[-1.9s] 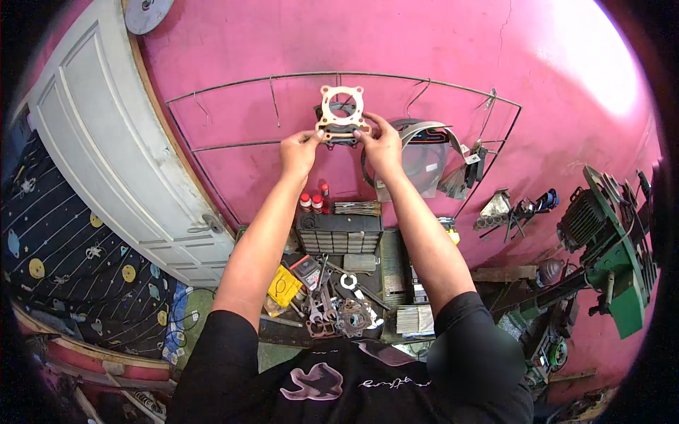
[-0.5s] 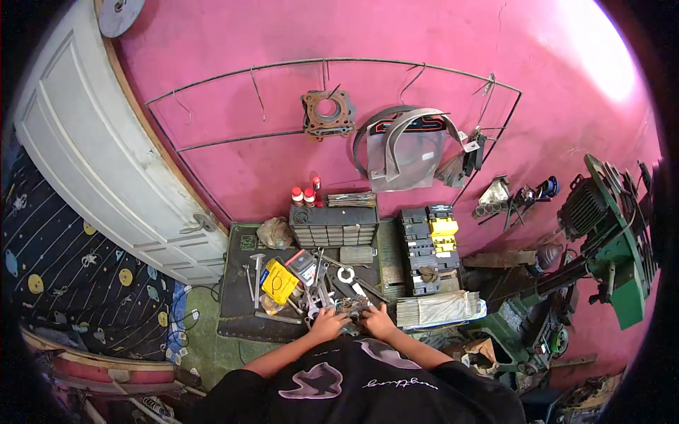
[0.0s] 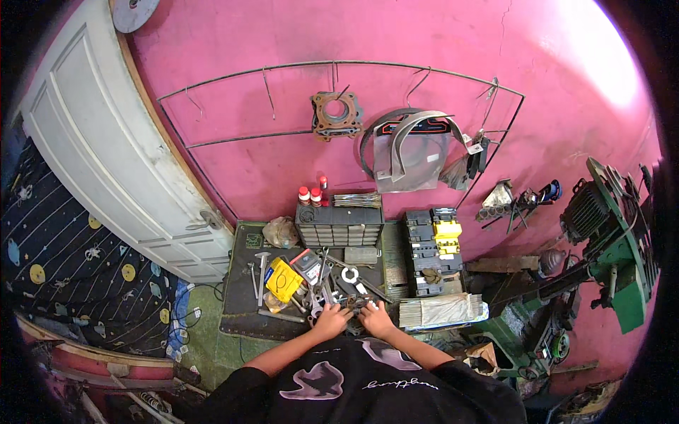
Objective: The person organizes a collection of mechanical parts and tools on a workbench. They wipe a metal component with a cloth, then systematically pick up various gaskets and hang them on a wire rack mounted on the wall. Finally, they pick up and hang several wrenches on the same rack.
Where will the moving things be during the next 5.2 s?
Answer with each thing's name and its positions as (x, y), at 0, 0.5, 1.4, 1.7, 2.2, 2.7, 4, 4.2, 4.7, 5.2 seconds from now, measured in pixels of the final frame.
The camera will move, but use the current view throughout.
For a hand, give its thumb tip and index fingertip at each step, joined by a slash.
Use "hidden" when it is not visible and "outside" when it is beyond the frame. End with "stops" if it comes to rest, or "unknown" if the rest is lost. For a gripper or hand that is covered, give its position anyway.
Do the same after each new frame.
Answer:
dark gray gasket: (355, 308) (357, 306) (346, 215) (353, 147) (336, 105) (337, 113) stops
rusty brown gasket: hidden hidden (359, 315) (359, 315) (359, 315) (359, 315) (358, 309) (357, 310) (359, 311) (354, 274)
left hand: (345, 324)/(351, 314) (348, 328)/(351, 319) (333, 227)/(334, 230) (327, 174)/(326, 176) (319, 125)/(316, 128) (326, 197)/(325, 192) (348, 324)/(351, 316) (349, 323)/(349, 319) (350, 318)/(352, 313) (340, 271)/(343, 271)
right hand: (363, 321)/(363, 319) (366, 321)/(366, 318) (363, 226)/(365, 218) (366, 166)/(368, 167) (349, 117)/(361, 122) (357, 185)/(370, 170) (367, 323)/(363, 315) (368, 323)/(363, 315) (372, 316)/(368, 310) (366, 268)/(362, 266)

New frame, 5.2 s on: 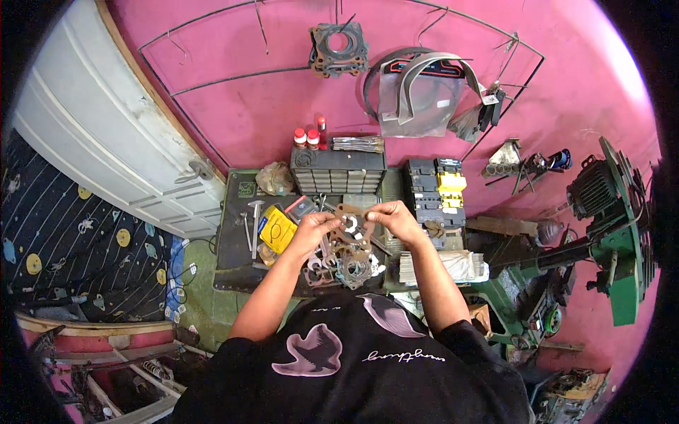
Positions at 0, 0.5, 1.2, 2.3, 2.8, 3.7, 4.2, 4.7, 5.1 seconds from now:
rusty brown gasket: (353, 224) (342, 151) (338, 49) (338, 49) (338, 49) (338, 49) (338, 49) (338, 49) hidden
gray gasket: (355, 268) (355, 268) (355, 268) (355, 268) (356, 264) (357, 198) (344, 132) (339, 38) (339, 50)
left hand: (338, 220)/(342, 220) (326, 149)/(329, 151) (320, 70)/(318, 73) (345, 285)/(348, 278) (347, 278)/(348, 272) (329, 212)/(328, 208) (312, 154)/(314, 151) (321, 63)/(320, 63) (324, 101)/(322, 97)
right hand: (368, 218)/(363, 215) (360, 167)/(362, 167) (358, 64)/(368, 55) (367, 281)/(360, 275) (367, 272)/(363, 267) (377, 198)/(377, 194) (355, 162)/(357, 151) (363, 61)/(369, 47) (365, 95)/(369, 74)

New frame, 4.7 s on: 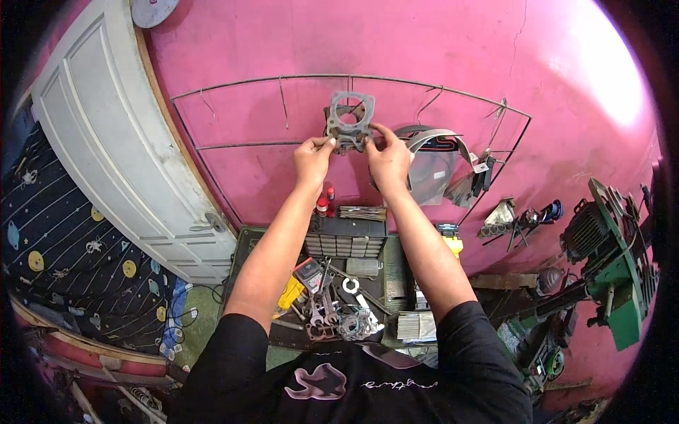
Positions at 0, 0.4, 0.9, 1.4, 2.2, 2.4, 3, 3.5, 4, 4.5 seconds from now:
blue-gray metal gasket: (356, 323) (356, 323) (356, 323) (352, 323) (359, 254) (361, 241) (354, 124) (349, 128) stops
left hand: (333, 139)/(333, 139) (335, 173)/(333, 168) (342, 340)/(350, 327) (343, 332)/(348, 325) (340, 259)/(341, 260) (342, 258)/(344, 258) (332, 143)/(325, 144) (330, 140)/(326, 140) (352, 302)/(353, 293) (346, 344)/(352, 335)
right hand: (370, 139)/(375, 125) (371, 169)/(375, 151) (365, 335)/(357, 323) (360, 332)/(356, 323) (374, 263)/(374, 254) (377, 247)/(378, 241) (383, 146)/(381, 129) (372, 143)/(375, 137) (365, 302)/(365, 293) (368, 337)/(364, 331)

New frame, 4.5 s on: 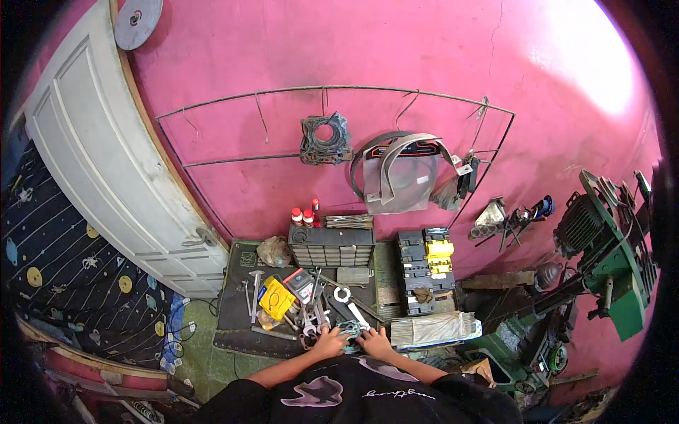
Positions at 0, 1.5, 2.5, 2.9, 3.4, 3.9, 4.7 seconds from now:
silver metal gasket: (351, 336) (347, 262) (328, 134) stops
pale green gasket: hidden (330, 307) (330, 307) (330, 307) (330, 307) (327, 308) (325, 262)
left hand: (341, 353)/(346, 344) (334, 282)/(336, 278) (310, 143)/(313, 143) (318, 220)/(318, 220) (334, 326)/(333, 317) (334, 325)/(335, 320) (320, 276)/(320, 270)
right hand: (362, 344)/(358, 339) (363, 261)/(360, 256) (345, 144)/(345, 130) (339, 238)/(337, 220) (346, 326)/(343, 319) (349, 323)/(348, 317) (339, 286)/(343, 275)

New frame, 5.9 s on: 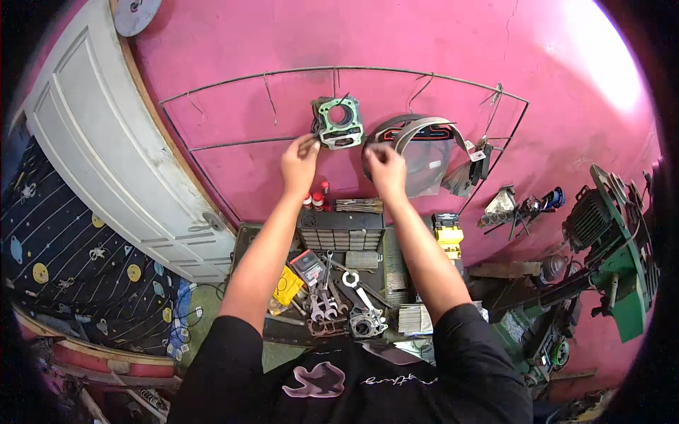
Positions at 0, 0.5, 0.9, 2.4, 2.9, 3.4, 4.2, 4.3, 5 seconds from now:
shiny silver gasket: (366, 324) (366, 324) (365, 320) (344, 234) (344, 107) (338, 122) stops
black metal gasket: hidden hidden hidden (363, 323) (363, 323) (363, 323) (363, 321) (362, 320) (362, 251)
left hand: (317, 143)/(312, 136) (350, 338)/(357, 327) (353, 341)/(358, 332) (329, 254)/(329, 252) (323, 129)/(321, 131) (317, 164)/(318, 171) (349, 337)/(355, 329) (351, 332)/(355, 326) (346, 265)/(345, 265)
right hand: (368, 152)/(370, 149) (378, 335)/(371, 330) (376, 339)/(370, 334) (365, 239)/(366, 230) (364, 129)/(374, 109) (360, 176)/(366, 154) (368, 337)/(364, 332) (366, 333)/(364, 326) (376, 253)/(377, 248)

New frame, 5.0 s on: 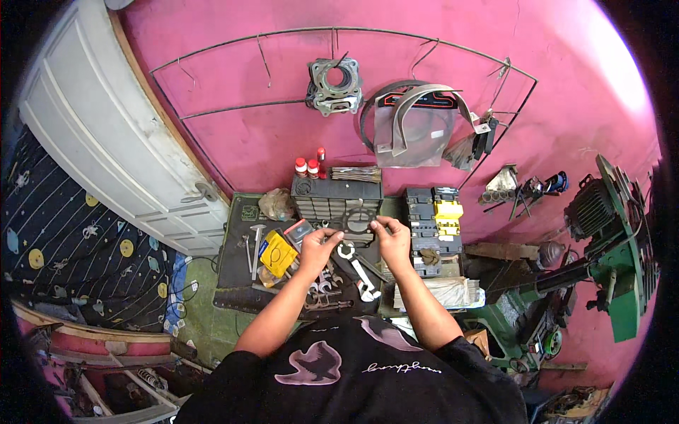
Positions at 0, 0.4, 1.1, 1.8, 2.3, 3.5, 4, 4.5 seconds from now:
black metal gasket: (358, 220) (348, 173) (335, 86) (336, 81) (336, 81) (336, 81) hidden hidden
matte black gasket: (347, 266) (347, 266) (347, 266) (347, 266) (345, 264) (345, 73) (339, 85) (345, 78)
left hand: (341, 235)/(339, 235) (328, 186)/(329, 191) (319, 120)/(317, 119) (338, 293)/(342, 276) (333, 272)/(333, 271) (319, 103)/(321, 100) (317, 115)/(319, 115) (308, 289)/(305, 282)
right hand: (372, 223)/(373, 218) (359, 196)/(366, 174) (359, 122)/(368, 100) (355, 299)/(347, 278) (358, 272)/(359, 273) (367, 100)/(370, 88) (362, 113)/(368, 103) (331, 303)/(322, 295)

